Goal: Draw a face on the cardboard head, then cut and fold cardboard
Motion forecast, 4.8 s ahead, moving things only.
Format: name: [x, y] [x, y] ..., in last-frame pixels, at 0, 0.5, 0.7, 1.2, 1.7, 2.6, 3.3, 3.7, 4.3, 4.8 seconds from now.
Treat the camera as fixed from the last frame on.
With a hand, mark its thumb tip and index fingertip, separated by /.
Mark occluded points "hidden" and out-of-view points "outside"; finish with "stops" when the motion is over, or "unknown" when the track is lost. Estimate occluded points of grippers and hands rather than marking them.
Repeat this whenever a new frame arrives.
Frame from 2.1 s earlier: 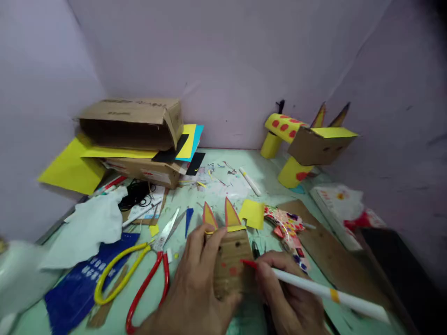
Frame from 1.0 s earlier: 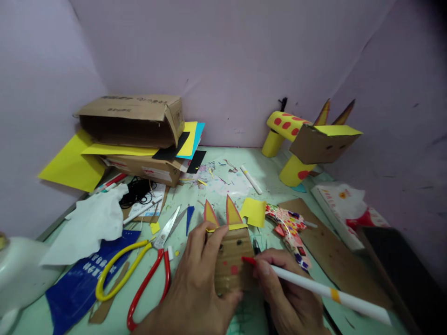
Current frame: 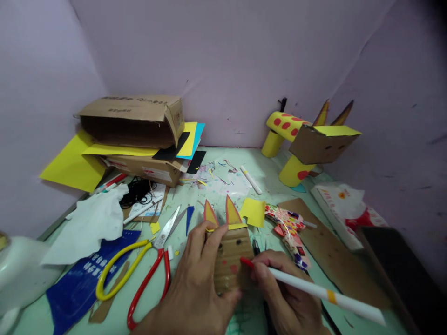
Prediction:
white marker with red tip: [313, 288] [312, 283] [313, 282] [315, 287] [313, 286] [301, 305] [294, 303] [293, 301] [292, 299] [292, 297]
left hand: [225, 286]/[226, 228] [225, 284]/[226, 227] [226, 285]/[227, 229] [225, 284]/[226, 227] [225, 285]/[226, 228] [225, 291]/[226, 229] [219, 291]/[228, 231] stops
right hand: [260, 265]/[252, 272] [262, 264]/[255, 271] [263, 262]/[255, 267] [261, 265]/[254, 270] [259, 264]/[253, 272] [244, 274]/[238, 290] [241, 275]/[235, 288] [241, 273]/[237, 288] [239, 270]/[234, 281] [240, 271]/[234, 282]

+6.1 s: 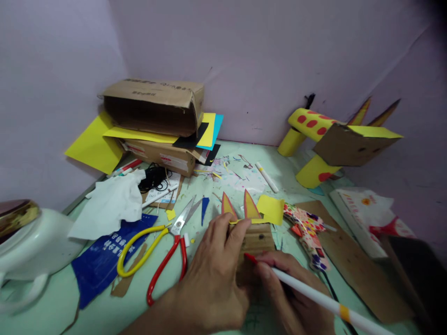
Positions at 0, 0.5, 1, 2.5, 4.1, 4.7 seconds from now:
cardboard animal head with yellow ears: [253, 248] [253, 248] [253, 248] [241, 236] hidden hidden
white marker with red tip: [322, 299] [322, 299] [325, 297] [387, 250] [300, 241] [300, 241]
black pen: hidden hidden hidden [290, 297] hidden outside
left hand: [237, 280]/[251, 223] [239, 279]/[250, 222] [237, 279]/[250, 223] [234, 258]/[236, 206] unknown
right hand: [262, 266]/[253, 271] [262, 268]/[255, 282] [265, 266]/[260, 282] [331, 228]/[314, 215] [261, 265]/[271, 270] [359, 266]/[372, 270]

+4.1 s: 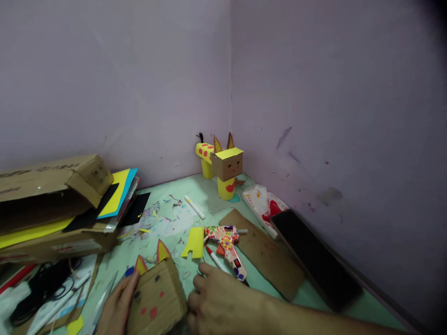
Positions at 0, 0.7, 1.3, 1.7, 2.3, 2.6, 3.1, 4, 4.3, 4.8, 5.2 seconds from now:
black pen: hidden [266, 279] [250, 320] [253, 316] [250, 327] [253, 324] [252, 328] [252, 327] [252, 328] [252, 333] [257, 334]
right hand: [196, 322]/[204, 322] [224, 281]/[232, 279] [204, 305]/[202, 304] [206, 303]/[206, 316] [201, 311]/[205, 334] [203, 309]/[207, 332] [201, 312]/outside [202, 312]/[204, 334] [202, 315]/[204, 334] [202, 316]/outside [204, 319]/[207, 330]

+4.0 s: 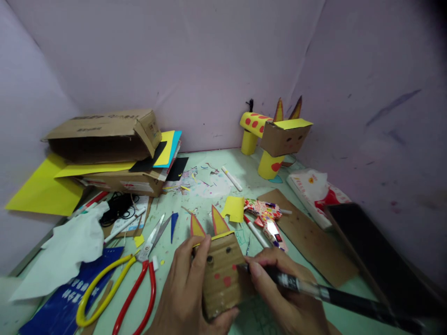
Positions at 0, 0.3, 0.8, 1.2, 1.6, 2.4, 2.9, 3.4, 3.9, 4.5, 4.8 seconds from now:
cardboard animal head with yellow ears: [223, 273] [224, 273] [224, 275] [223, 274] [223, 273] [225, 273] [224, 273] [224, 273] [224, 272] [218, 263] [221, 261]
black pen: [321, 292] [322, 293] [321, 297] [321, 300] [323, 300] [322, 299] [321, 300] [323, 300] [322, 300] [326, 302] [326, 298]
left hand: [218, 291]/[208, 238] [220, 292]/[208, 239] [216, 294]/[210, 240] [219, 290]/[210, 240] [218, 286]/[210, 239] [216, 295]/[210, 240] [216, 295]/[210, 239] [217, 293]/[209, 240] [217, 293]/[210, 240] [215, 283]/[200, 232] [216, 290]/[200, 233]
right hand: [252, 263]/[250, 279] [253, 265]/[250, 279] [253, 266]/[252, 282] [252, 268]/[252, 277] [252, 265]/[252, 279] [252, 266]/[250, 278] [250, 268]/[248, 280] [253, 266]/[252, 280] [253, 266]/[251, 281] [265, 269]/[261, 274] [263, 264]/[260, 271]

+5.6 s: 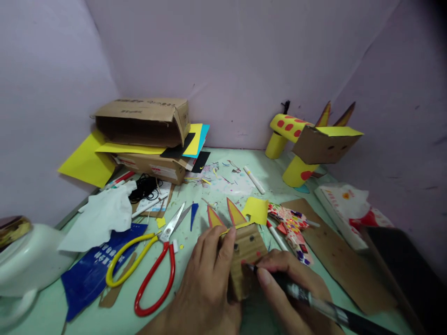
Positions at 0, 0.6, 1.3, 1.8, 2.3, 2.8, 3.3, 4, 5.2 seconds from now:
black pen: [320, 306] [316, 306] [320, 306] [318, 304] [316, 307] [320, 310] [317, 309] [351, 289] [317, 304]
left hand: [226, 282]/[235, 231] [225, 287]/[236, 230] [226, 285]/[236, 230] [225, 286]/[236, 230] [226, 284]/[235, 231] [227, 282]/[236, 231] [228, 281]/[235, 232] [227, 273]/[227, 221] [224, 282]/[234, 226]
right hand: [259, 271]/[258, 279] [257, 274]/[255, 273] [259, 272]/[258, 279] [258, 271]/[257, 277] [257, 276]/[255, 277] [258, 272]/[257, 278] [256, 273]/[254, 277] [282, 252]/[281, 262] [258, 269]/[256, 273]

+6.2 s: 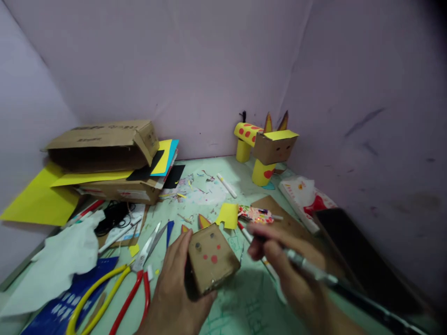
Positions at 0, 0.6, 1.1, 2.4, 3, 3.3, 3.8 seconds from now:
white marker with red tip: [263, 260] [263, 260] [263, 260] [263, 260] [263, 260] [263, 260] [248, 245]
black pen: [320, 275] [279, 284] [285, 281] [280, 285] [301, 265] [289, 272] [289, 272]
left hand: [202, 279]/[189, 232] [206, 268]/[194, 233] [206, 289]/[198, 237] [207, 289]/[199, 239] [204, 277]/[191, 233] stops
right hand: [262, 240]/[250, 225] [230, 267]/[223, 261] [233, 267]/[234, 279] [232, 270]/[231, 285] [284, 231]/[258, 225] [273, 235]/[262, 232] [260, 253]/[264, 260]

